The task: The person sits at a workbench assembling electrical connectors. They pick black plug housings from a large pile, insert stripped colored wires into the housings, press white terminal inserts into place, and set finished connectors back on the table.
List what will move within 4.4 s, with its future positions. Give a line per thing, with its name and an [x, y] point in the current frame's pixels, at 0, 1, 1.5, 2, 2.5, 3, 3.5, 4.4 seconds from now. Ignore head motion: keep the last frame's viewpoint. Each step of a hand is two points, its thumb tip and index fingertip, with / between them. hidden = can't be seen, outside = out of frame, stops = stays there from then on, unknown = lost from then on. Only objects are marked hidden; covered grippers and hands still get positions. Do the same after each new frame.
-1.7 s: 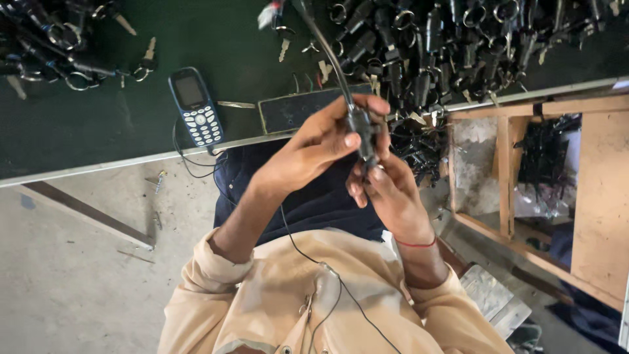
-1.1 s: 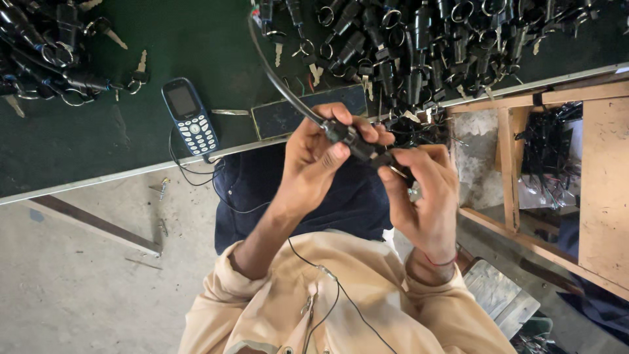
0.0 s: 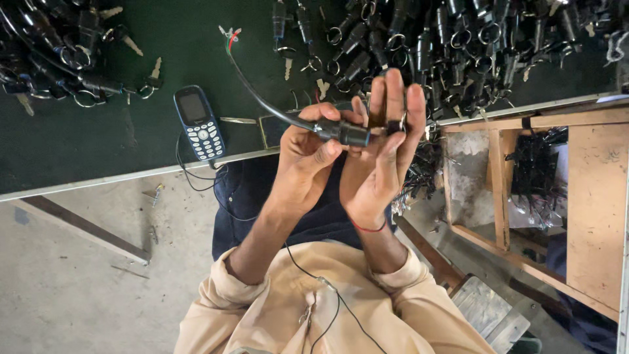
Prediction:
black ignition switch with cable: [343, 133] [342, 136] [305, 66] [256, 17] stops
pair of keys on a ring: [394, 127] [376, 133] [314, 114] [260, 51] stops
black ignition switch with cable: hidden hidden hidden hidden hidden [330, 196] [345, 176] [322, 175]
left hand: [335, 146]/[332, 113] [349, 151]/[344, 125] [315, 74]/[283, 36] [329, 167]/[330, 157] [339, 184]/[345, 176] [313, 99]/[337, 85] [353, 170]/[365, 165] [340, 173]/[341, 169]
right hand: [408, 141]/[424, 96] [381, 141]/[376, 108] [366, 169]/[353, 139] unknown

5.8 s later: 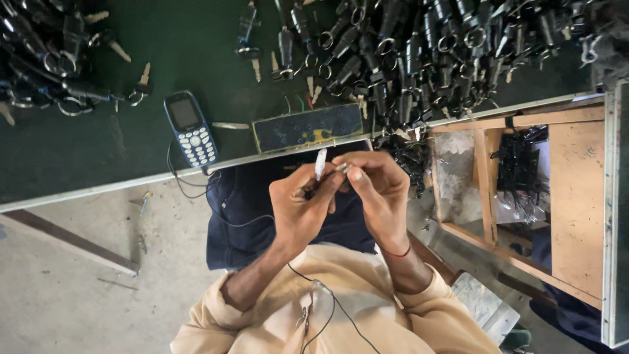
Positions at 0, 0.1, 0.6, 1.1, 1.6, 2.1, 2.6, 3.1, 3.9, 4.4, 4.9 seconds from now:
black ignition switch with cable: [322, 181] [323, 182] [318, 183] [313, 185] [309, 181] [331, 180] [318, 184] [318, 189] [334, 194] [331, 179] [403, 182]
pair of keys on a ring: hidden hidden hidden hidden hidden hidden hidden hidden hidden [339, 203] [431, 203]
left hand: [339, 178]/[339, 176] [339, 177]/[339, 176] [332, 181]/[333, 176] [329, 184]/[328, 177] [323, 178]/[325, 171] [346, 182]/[348, 174] [331, 179]/[333, 179] [333, 186]/[334, 184] [293, 136]/[286, 99] [317, 136]/[332, 120] [372, 196]/[395, 186]
right hand: [352, 171]/[350, 164] [353, 169]/[349, 164] [352, 176]/[348, 164] [345, 177]/[338, 172] [346, 179]/[341, 172] [364, 167]/[358, 166] [347, 180]/[343, 176] [347, 182]/[344, 180] [324, 203]/[320, 189] [331, 194]/[326, 190] [416, 201]/[417, 190]

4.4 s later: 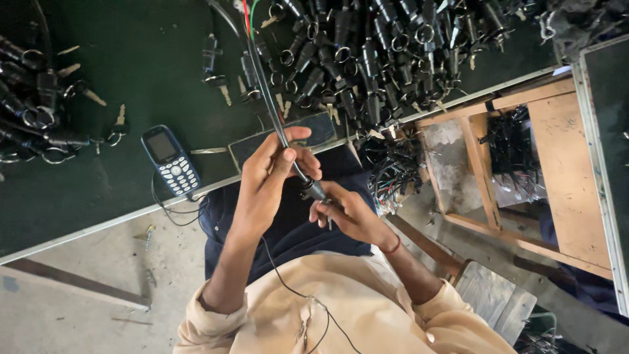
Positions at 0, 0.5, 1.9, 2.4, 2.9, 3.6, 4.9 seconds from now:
black ignition switch with cable: [314, 190] [383, 183] [318, 194] [317, 192] [320, 185] [464, 163] [438, 153]
pair of keys on a ring: [328, 211] [412, 199] [421, 150] [382, 165] [345, 172] [510, 156] [480, 126]
thin black earphone cable with inline piece: [316, 302] [316, 302] [316, 302] [316, 302] [316, 302] [319, 297] [296, 323]
left hand: [290, 150]/[304, 133] [344, 200]/[360, 188] [319, 204]/[321, 182] [322, 202]/[321, 180] [328, 198]/[315, 167] [298, 298]/[314, 285] [290, 330]/[290, 318]
right hand: [319, 204]/[314, 200] [397, 200]/[398, 188] [421, 151]/[404, 139] [388, 168]/[370, 140] [328, 174]/[327, 160] [550, 129]/[515, 149] [510, 106]/[490, 106]

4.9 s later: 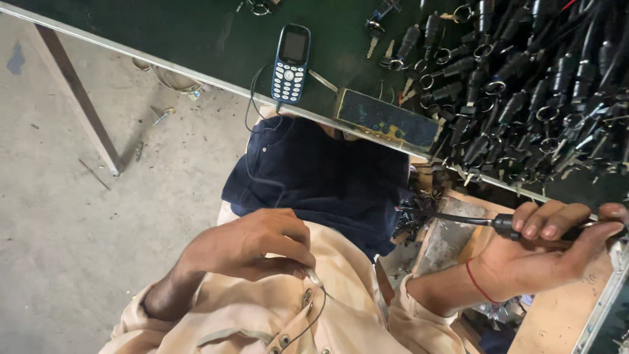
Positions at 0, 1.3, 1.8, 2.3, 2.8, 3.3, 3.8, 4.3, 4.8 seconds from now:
black ignition switch with cable: [517, 227] [391, 233] [379, 234] [510, 203] [614, 96] [383, 23] stops
pair of keys on a ring: [580, 231] [405, 241] [391, 242] [523, 217] [416, 107] [350, 38] stops
thin black earphone cable with inline piece: [313, 277] [354, 226] [344, 226] [334, 262] stops
left hand: [301, 280]/[308, 270] [340, 229]/[350, 214] [338, 230]/[343, 215] [298, 251]/[316, 223] [340, 232]/[352, 212] [280, 139]/[291, 130] [323, 161]/[335, 143] [344, 189]/[356, 179] [341, 185]/[352, 176]
right hand: [609, 232]/[589, 221] [366, 228]/[377, 222] [353, 236]/[367, 217] [494, 195]/[528, 172] [569, 32]/outside [458, 129]/[455, 122] [463, 131]/[459, 125] [573, 101]/[590, 91] [585, 92]/[607, 90]

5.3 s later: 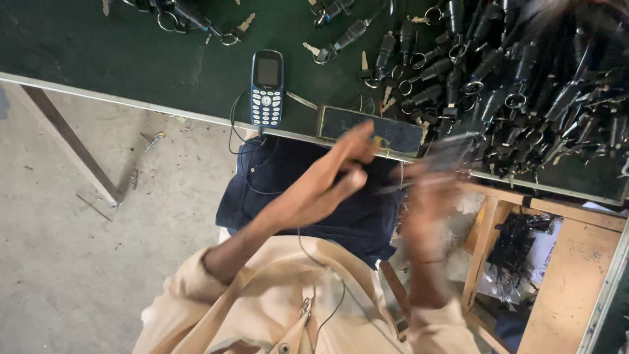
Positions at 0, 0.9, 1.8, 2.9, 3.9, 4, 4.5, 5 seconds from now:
black ignition switch with cable: [432, 172] [369, 170] [365, 193] [363, 185] [358, 183] stops
left hand: [363, 173]/[367, 134] [382, 166]/[398, 164] [371, 193]/[374, 193] [367, 187]/[367, 182] stops
right hand: [421, 176]/[436, 156] [476, 172]/[464, 154] [386, 176]/[386, 166] [380, 171]/[387, 156] [390, 184]/[384, 179] [392, 182]/[387, 177] [382, 182]/[379, 181] [389, 182]/[384, 177]

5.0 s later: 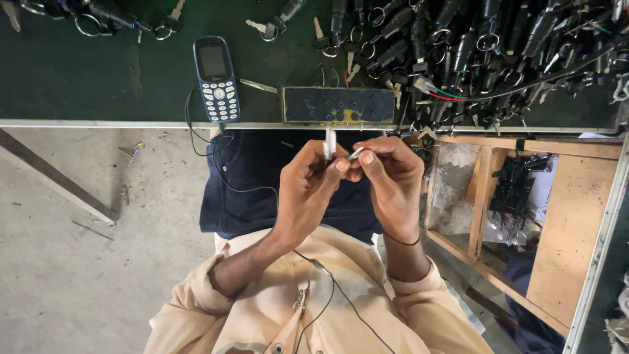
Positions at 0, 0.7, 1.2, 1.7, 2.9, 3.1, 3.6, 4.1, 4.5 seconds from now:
black ignition switch with cable: [332, 164] [331, 165] [333, 169] [332, 186] [364, 141] [384, 135] [387, 131] [382, 91] [377, 104]
pair of keys on a ring: hidden hidden hidden hidden [372, 190] [381, 182] [395, 167] [428, 150] [445, 161]
left hand: [341, 162]/[343, 159] [339, 165]/[341, 160] [343, 166]/[343, 162] [283, 27]/[295, 19] [362, 104]/[364, 109] [383, 139]/[390, 110] [401, 145]/[397, 102] [369, 84]/[395, 70] [374, 100]/[389, 81]
right hand: [364, 154]/[359, 150] [357, 159]/[352, 157] [359, 166]/[356, 155] [335, 203]/[315, 182] [391, 184]/[351, 179] [408, 177]/[361, 177] [390, 168]/[385, 173] [426, 167]/[402, 156] [428, 163]/[440, 145]

